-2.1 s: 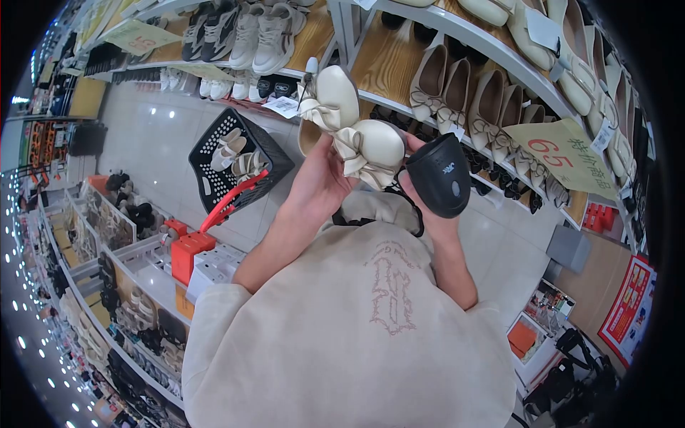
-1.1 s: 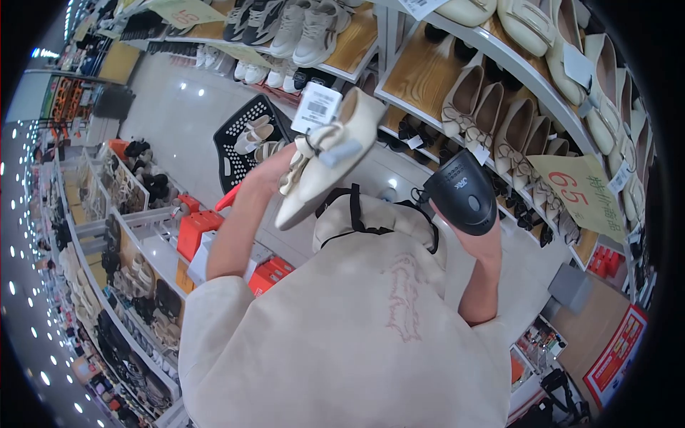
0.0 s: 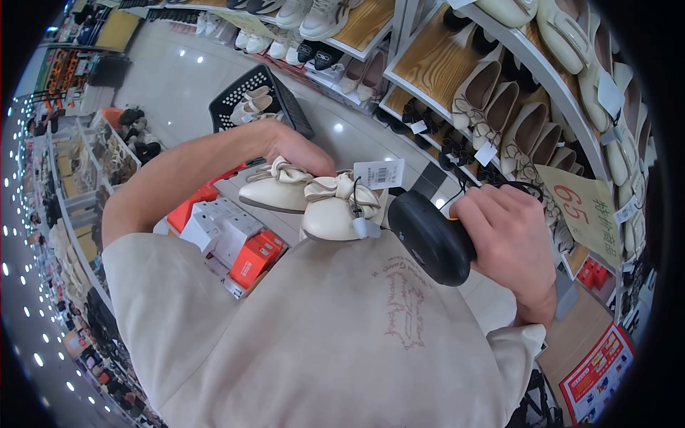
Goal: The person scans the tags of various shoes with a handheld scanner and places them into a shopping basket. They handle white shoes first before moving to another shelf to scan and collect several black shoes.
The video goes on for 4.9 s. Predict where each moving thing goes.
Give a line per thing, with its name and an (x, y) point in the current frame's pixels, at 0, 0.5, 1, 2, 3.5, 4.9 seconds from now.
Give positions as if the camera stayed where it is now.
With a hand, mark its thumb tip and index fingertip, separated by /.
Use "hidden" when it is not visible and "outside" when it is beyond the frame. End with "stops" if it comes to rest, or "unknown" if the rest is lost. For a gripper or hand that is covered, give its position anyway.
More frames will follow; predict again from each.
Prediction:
pair of cream bow flats: (319, 197) (273, 215) (199, 140) (258, 128) (258, 117) (258, 117)
black handheld barcode scanner: (430, 235) (366, 206) (226, 171) (235, 172) (414, 186) (221, 108)
black shopping basket with red handle: (257, 109) (257, 109) (257, 109) (257, 109) (257, 116) (193, 98)
left hand: (332, 190)/(330, 199) (278, 203)/(276, 213) (194, 137)/(203, 148) (265, 134)/(266, 136) (284, 143)/(274, 124) (221, 132)/(218, 135)
right hand: (465, 233)/(470, 218) (382, 208)/(388, 193) (221, 185)/(227, 170) (221, 180)/(232, 178) (401, 205)/(412, 188) (217, 119)/(227, 109)

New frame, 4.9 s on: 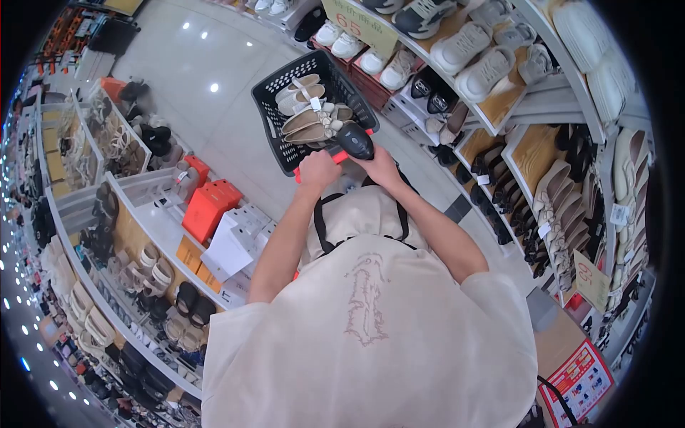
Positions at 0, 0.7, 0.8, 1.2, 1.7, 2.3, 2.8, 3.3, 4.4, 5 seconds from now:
black handheld barcode scanner: (355, 140) (299, 61) (287, 52) (242, 32) (205, 21) (174, 5) outside outside outside outside
black shopping basket with red handle: (312, 112) (258, 62) (249, 57) (216, 43) (188, 29) (169, 10) (156, 1) outside stops
left hand: (337, 165)/(326, 165) (295, 86)/(288, 91) (285, 78)/(279, 82) (240, 53)/(236, 58) (200, 38)/(197, 43) (171, 18)/(169, 23) (153, 7)/(151, 12) outside outside outside
right hand: (352, 156)/(359, 143) (298, 72)/(303, 61) (287, 63)/(292, 53) (239, 40)/(248, 33) (200, 27)/(212, 23) (171, 9)/(179, 5) outside outside outside outside

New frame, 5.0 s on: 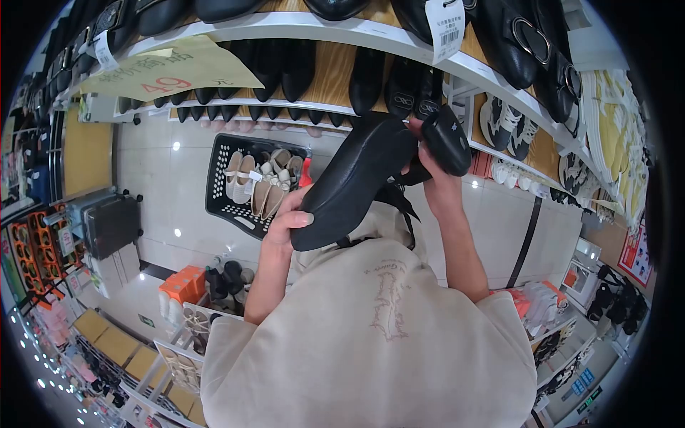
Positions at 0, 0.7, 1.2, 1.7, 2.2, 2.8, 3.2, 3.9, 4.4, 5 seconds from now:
black handheld barcode scanner: (445, 140) (429, 151) (399, 154) (383, 154) (415, 158) (399, 159) (416, 161) (429, 167) (415, 158) (413, 150)
black pointed low-heel shoe: (351, 180) (359, 181) (343, 202) (338, 207) (340, 187) (327, 200) (352, 195) (354, 172) (350, 178) (348, 171)
left hand: (300, 220)/(331, 187) (362, 198)/(364, 185) (350, 198)/(350, 176) (329, 198)/(337, 185) (311, 181)/(329, 162) (291, 171)/(339, 169) (312, 164)/(359, 164) (356, 200)/(328, 147) (350, 200)/(331, 155) (367, 189)/(348, 144)
right hand: (419, 147)/(413, 123) (398, 156)/(402, 126) (359, 175)/(366, 162) (348, 179)/(357, 160) (367, 173)/(377, 144) (362, 184)/(365, 161) (370, 179)/(381, 156) (381, 181)/(389, 148) (374, 179)/(381, 157) (391, 160)/(388, 150)

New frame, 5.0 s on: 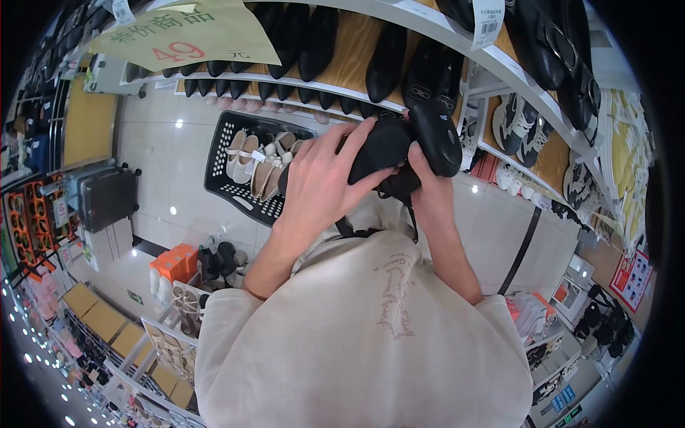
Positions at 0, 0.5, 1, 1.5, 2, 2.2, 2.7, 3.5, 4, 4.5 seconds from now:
black handheld barcode scanner: (435, 138) (452, 132) (476, 135) (480, 150) (453, 146) (445, 154) (438, 165) (444, 165) (451, 153) (431, 167)
black pointed low-heel shoe: (366, 152) (376, 148) (380, 147) (388, 164) (350, 88) (342, 67) (351, 59) stops
black pointed low-heel shoe with white tag: (386, 63) (386, 63) (386, 63) (386, 63) (386, 63) (386, 63) (386, 63) (398, 82) (414, 146) (395, 183)
left hand: (384, 173)/(370, 123) (369, 179)/(366, 123) (326, 186)/(311, 133) (301, 158)/(346, 184) (329, 131)/(321, 108) (341, 103)/(316, 83) (356, 98)/(332, 85) (385, 115)/(380, 135) (388, 222)/(374, 220) (385, 184)/(351, 136)
right hand: (411, 145)/(407, 136) (426, 136)/(423, 120) (468, 133)/(446, 122) (459, 157)/(453, 125) (433, 151)/(426, 127) (423, 161)/(419, 140) (417, 175)/(412, 155) (421, 172)/(418, 155) (426, 153)/(425, 147) (399, 188)/(400, 172)

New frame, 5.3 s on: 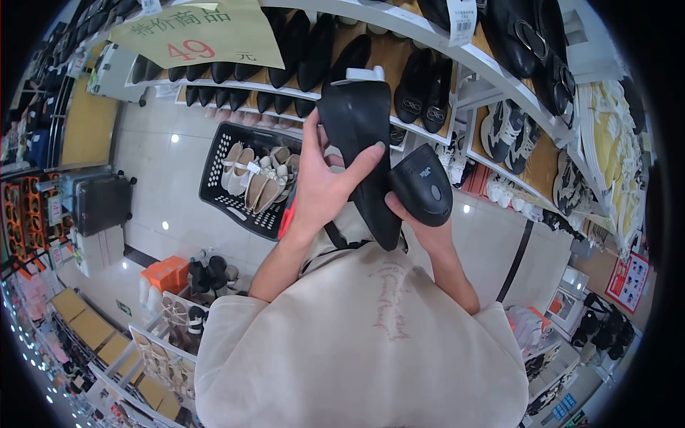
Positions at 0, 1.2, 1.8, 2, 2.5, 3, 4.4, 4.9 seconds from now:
black handheld barcode scanner: (422, 185) (443, 147) (421, 144) (418, 142) (418, 154) (417, 153) (436, 177) (434, 177)
black pointed low-heel shoe with white tag: (364, 155) (382, 166) (342, 162) (343, 166) (349, 148) (344, 166) stops
left hand: (380, 152)/(339, 108) (385, 188)/(365, 133) (343, 180)/(315, 121) (320, 172)/(327, 127) (349, 202)/(342, 140) (348, 208)/(344, 162) (350, 207)/(339, 180) (347, 215)/(344, 193)
right hand: (383, 201)/(395, 174) (400, 162)/(409, 133) (381, 158)/(387, 136) (386, 152)/(387, 136) (380, 162)/(381, 141) (381, 170)/(384, 142) (384, 193)/(383, 144) (378, 191)/(380, 145)

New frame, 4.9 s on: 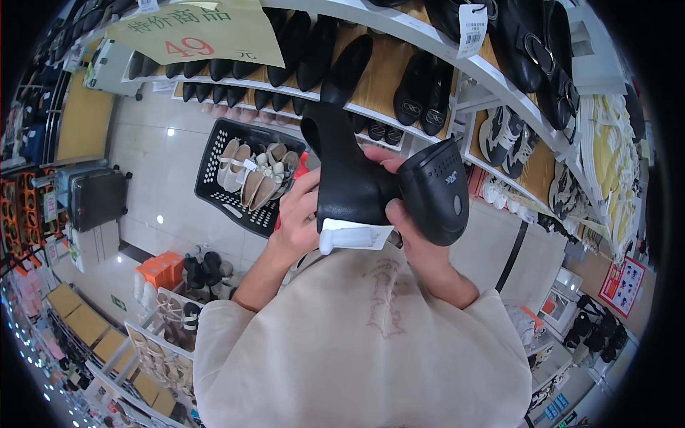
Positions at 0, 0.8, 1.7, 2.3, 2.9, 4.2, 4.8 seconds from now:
black handheld barcode scanner: (435, 192) (457, 150) (437, 217) (431, 277) (422, 292) (352, 266) (346, 263)
black pointed low-heel shoe with white tag: (348, 177) (357, 156) (389, 184) (389, 254) (388, 287) (284, 256) (283, 214)
left hand: (346, 221)/(343, 200) (372, 202)/(376, 181) (323, 207)/(325, 154) (316, 273)/(325, 244) (369, 349)/(354, 273) (229, 224)/(268, 207) (241, 192)/(276, 186)
right hand: (379, 204)/(382, 157) (440, 155)/(428, 142) (457, 182)/(437, 174) (453, 244)/(432, 237) (448, 262)/(432, 258) (337, 268)/(325, 251) (320, 279)/(315, 253)

